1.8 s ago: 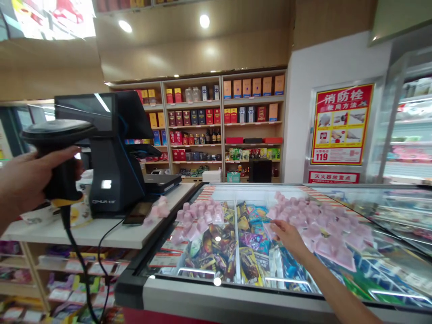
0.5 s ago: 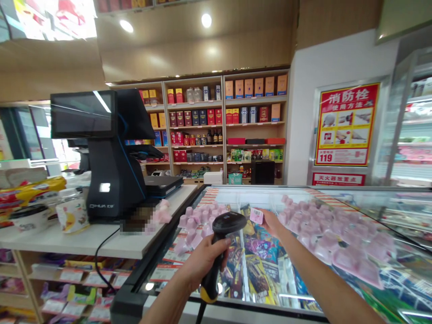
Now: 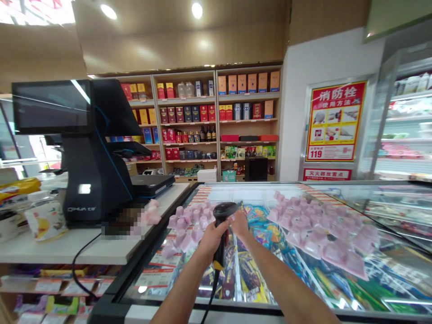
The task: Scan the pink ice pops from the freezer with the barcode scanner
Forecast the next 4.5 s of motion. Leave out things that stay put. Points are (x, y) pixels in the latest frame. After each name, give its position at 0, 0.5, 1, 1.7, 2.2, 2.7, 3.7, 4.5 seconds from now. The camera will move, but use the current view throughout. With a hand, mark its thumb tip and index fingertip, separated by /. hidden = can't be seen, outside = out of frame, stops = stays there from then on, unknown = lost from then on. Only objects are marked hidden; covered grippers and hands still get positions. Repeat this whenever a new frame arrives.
black and yellow barcode scanner: (222, 227) (219, 240) (233, 254) (200, 243) (217, 244) (230, 251) (208, 235) (218, 249)
pink ice pop cup: hidden hidden (268, 211) (236, 215) hidden hidden hidden hidden
pink ice pop cup: hidden hidden hidden hidden hidden (267, 209) (235, 215) hidden
left hand: (231, 219)/(230, 231) (226, 232)/(226, 241) (242, 243)/(241, 253) (211, 233)/(209, 245) (227, 237)/(225, 247) (239, 243)/(238, 253) (217, 226)/(214, 238) (227, 242)/(224, 252)
right hand: (231, 216)/(228, 213) (265, 212)/(264, 211) (271, 207)/(269, 206) (237, 214)/(233, 213) (278, 217)/(276, 214) (269, 202)/(264, 200) (247, 203)/(245, 202) (265, 208)/(262, 209)

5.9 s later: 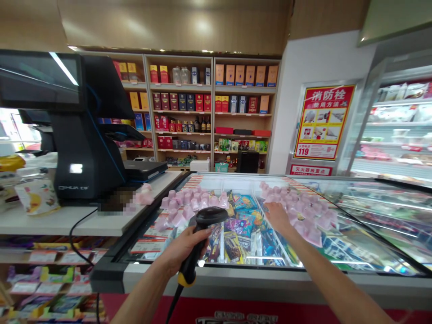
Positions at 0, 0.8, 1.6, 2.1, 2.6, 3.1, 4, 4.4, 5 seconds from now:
black and yellow barcode scanner: (203, 235) (197, 235) (180, 230) (198, 234) (196, 236) (177, 229) (198, 238) (195, 237) (189, 232)
pink ice pop cup: hidden (247, 200) (217, 195) hidden hidden hidden hidden hidden hidden
pink ice pop cup: hidden hidden hidden hidden (246, 199) (221, 207) hidden hidden hidden
left hand: (209, 229)/(207, 239) (206, 228)/(203, 238) (189, 225)/(188, 236) (208, 228)/(206, 239) (204, 230)/(203, 239) (188, 223)/(187, 234) (207, 231)/(205, 244) (204, 230)/(202, 241) (199, 227)/(197, 237)
right hand: (268, 213)/(265, 208) (250, 195)/(246, 195) (216, 197)/(222, 191) (263, 200)/(260, 198) (249, 194)/(245, 193) (223, 204)/(223, 200) (253, 193)/(249, 194) (247, 196)/(244, 194) (250, 204)/(248, 198)

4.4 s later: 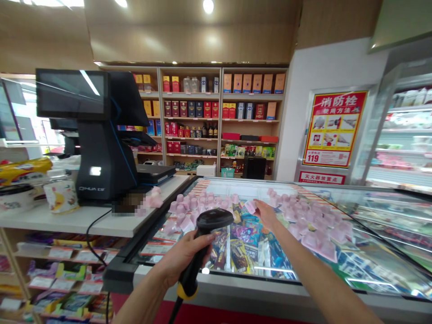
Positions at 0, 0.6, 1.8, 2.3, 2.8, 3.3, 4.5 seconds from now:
black and yellow barcode scanner: (205, 241) (199, 236) (187, 243) (196, 245) (196, 253) (194, 255) (201, 254)
left hand: (214, 234)/(212, 246) (209, 231)/(206, 242) (197, 236)/(195, 246) (206, 240)/(203, 249) (208, 244)/(203, 256) (204, 248)/(201, 259) (212, 244)/(207, 255)
right hand: (256, 202)/(252, 201) (258, 210)/(256, 205) (237, 213)/(235, 211) (280, 211)/(281, 205) (260, 207)/(257, 206) (253, 204)/(250, 202) (297, 221)/(295, 218)

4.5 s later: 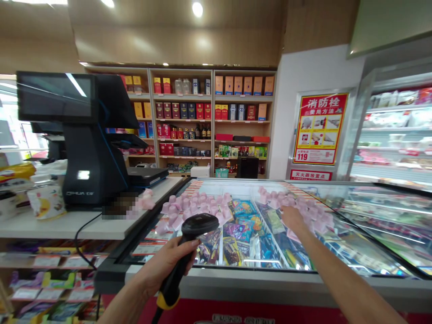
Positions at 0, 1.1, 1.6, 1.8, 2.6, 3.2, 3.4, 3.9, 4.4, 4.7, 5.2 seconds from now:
black and yellow barcode scanner: (190, 248) (142, 258) (180, 256) (193, 256) (181, 241) (202, 243) (217, 247) (204, 243) (199, 236) (190, 236) (201, 234)
pink ice pop cup: (281, 213) (202, 225) hidden hidden hidden hidden hidden hidden hidden hidden hidden
pink ice pop cup: hidden hidden hidden (287, 229) (247, 213) hidden hidden hidden hidden hidden hidden
pink ice pop cup: hidden hidden hidden hidden hidden hidden (308, 237) (253, 210) (247, 205) (239, 207) hidden
left hand: (199, 239)/(195, 249) (156, 247)/(154, 260) (191, 250)/(189, 257) (203, 250)/(200, 258) (191, 235)/(188, 246) (213, 237)/(211, 246) (226, 241)/(224, 250) (213, 238)/(212, 247) (209, 231)/(206, 242) (200, 229)/(197, 238) (210, 228)/(207, 237)
right hand: (284, 215)/(282, 213) (204, 226)/(199, 220) (286, 228)/(284, 219) (285, 224)/(280, 220) (248, 208)/(246, 206) (283, 225)/(281, 216) (309, 239)/(304, 229) (256, 204)/(254, 206) (249, 201)/(248, 199) (241, 204)/(242, 200) (281, 210)/(281, 205)

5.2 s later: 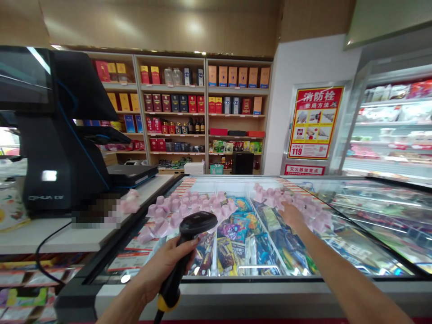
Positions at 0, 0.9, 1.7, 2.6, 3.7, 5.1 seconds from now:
black and yellow barcode scanner: (188, 248) (168, 257) (186, 248) (182, 251) (199, 236) (199, 223)
pink ice pop cup: (281, 208) (233, 214) hidden hidden hidden hidden
pink ice pop cup: hidden hidden (266, 202) (243, 214) hidden hidden
left hand: (198, 240)/(196, 251) (180, 247)/(179, 258) (196, 240)/(192, 256) (194, 244)/(190, 256) (206, 232)/(204, 243) (208, 218)/(206, 231)
right hand: (279, 209)/(279, 204) (234, 213)/(233, 207) (264, 203)/(262, 202) (244, 210)/(242, 208) (256, 196)/(254, 195) (257, 191)/(258, 187)

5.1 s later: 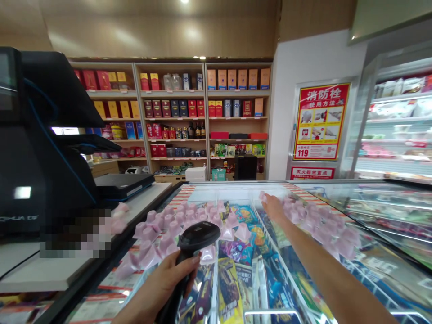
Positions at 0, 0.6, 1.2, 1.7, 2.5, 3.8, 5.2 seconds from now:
black and yellow barcode scanner: (189, 260) (190, 272) (179, 260) (191, 245) (184, 263) (202, 245) (186, 291)
pink ice pop cup: (263, 197) (248, 211) (228, 212) hidden hidden hidden hidden
pink ice pop cup: hidden (265, 199) (265, 199) (262, 199) (247, 209) hidden hidden
left hand: (201, 253)/(199, 270) (202, 268)/(201, 285) (193, 248)/(189, 265) (203, 241)/(202, 254) (198, 256)/(196, 272) (214, 240)/(211, 253) (202, 284)/(198, 301)
right hand: (264, 203)/(264, 197) (253, 205)/(251, 204) (228, 208)/(226, 206) (263, 201)/(261, 199) (251, 203)/(248, 200) (263, 197)/(261, 195) (285, 216)/(281, 215)

